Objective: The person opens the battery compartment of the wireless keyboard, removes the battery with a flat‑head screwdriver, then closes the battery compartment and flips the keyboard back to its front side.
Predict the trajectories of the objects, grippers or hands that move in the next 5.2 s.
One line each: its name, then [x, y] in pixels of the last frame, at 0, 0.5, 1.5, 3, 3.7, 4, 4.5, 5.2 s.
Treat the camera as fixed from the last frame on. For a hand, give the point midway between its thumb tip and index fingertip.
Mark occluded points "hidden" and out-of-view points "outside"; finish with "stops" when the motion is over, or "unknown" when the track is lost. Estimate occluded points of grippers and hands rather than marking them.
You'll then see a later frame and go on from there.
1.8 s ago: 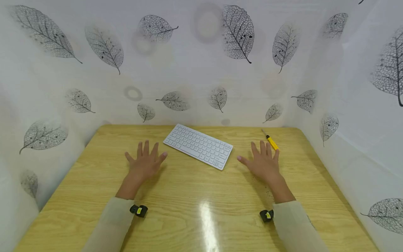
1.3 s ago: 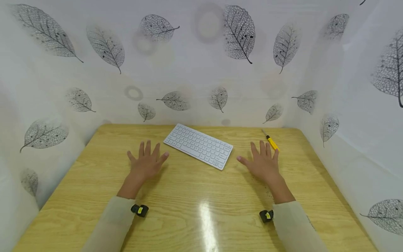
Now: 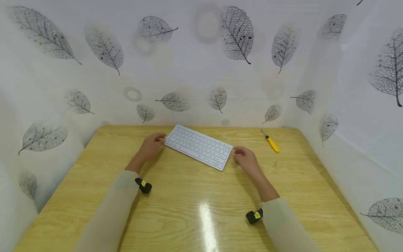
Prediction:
white wireless keyboard: [198, 147] [197, 147] [197, 147] [197, 151] [199, 155] [200, 159] [202, 164] [204, 171]
left hand: [164, 138] [165, 135] [169, 132] [167, 140] [166, 150] [166, 155] [167, 161] [169, 168]
right hand: [233, 151] [230, 153] [228, 156] [230, 156] [233, 156] [234, 157] [237, 160] [241, 167]

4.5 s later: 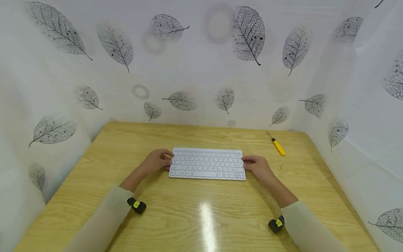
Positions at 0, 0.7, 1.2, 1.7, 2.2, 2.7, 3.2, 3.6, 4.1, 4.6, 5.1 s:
white wireless keyboard: [207, 164] [210, 171] [211, 173] [211, 172] [211, 171] [211, 171] [211, 169] [213, 168] [214, 167] [216, 165] [221, 163]
left hand: [173, 160] [174, 167] [174, 168] [174, 168] [174, 162] [175, 158] [176, 155] [178, 153] [182, 148] [186, 145] [190, 141]
right hand: [242, 162] [246, 169] [247, 172] [247, 172] [248, 171] [248, 171] [248, 171] [248, 171] [244, 165] [213, 162] [191, 158]

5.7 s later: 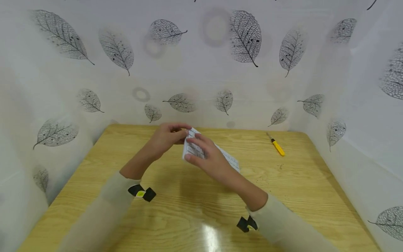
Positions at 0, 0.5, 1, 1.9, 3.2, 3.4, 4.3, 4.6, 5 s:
white wireless keyboard: [212, 155] [211, 157] [208, 155] [215, 154] [224, 149] [227, 149] [239, 150] [245, 152] [252, 153]
left hand: [189, 131] [194, 122] [199, 117] [212, 114] [226, 111] [228, 113] [238, 131] [243, 144] [242, 155]
right hand: [186, 147] [190, 138] [194, 133] [208, 131] [229, 129] [233, 127] [254, 129] [264, 131] [276, 134]

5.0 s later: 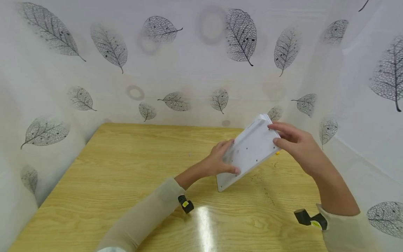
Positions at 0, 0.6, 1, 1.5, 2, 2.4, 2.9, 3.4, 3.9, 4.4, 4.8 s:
white wireless keyboard: [247, 152] [255, 155] [250, 158] [237, 163] [224, 165] [215, 168] [208, 171] stops
small white battery cover: hidden [268, 127] [264, 133] [253, 141] [243, 147] [237, 153] [231, 157] stops
left hand: [237, 154] [239, 163] [234, 164] [221, 166] [210, 166] [204, 167] [198, 168] stops
right hand: [271, 133] [282, 139] [280, 146] [269, 155] [256, 162] [247, 168] [240, 173] [239, 174] [240, 175] stops

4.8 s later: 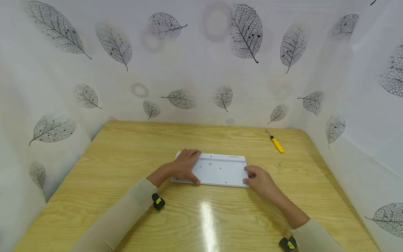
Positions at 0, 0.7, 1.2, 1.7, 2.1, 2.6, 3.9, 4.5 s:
right hand: [244, 175] [244, 175] [245, 167] [244, 157] [242, 158] stops

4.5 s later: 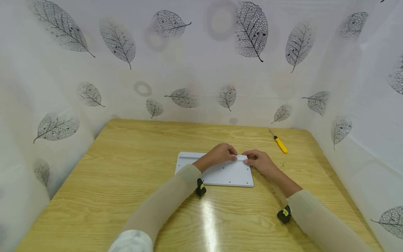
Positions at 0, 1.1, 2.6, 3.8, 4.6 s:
small white battery cover: [239, 157] [238, 156] [217, 142] [197, 136] [197, 135]
left hand: [237, 158] [237, 157] [215, 142] [195, 135] [195, 134]

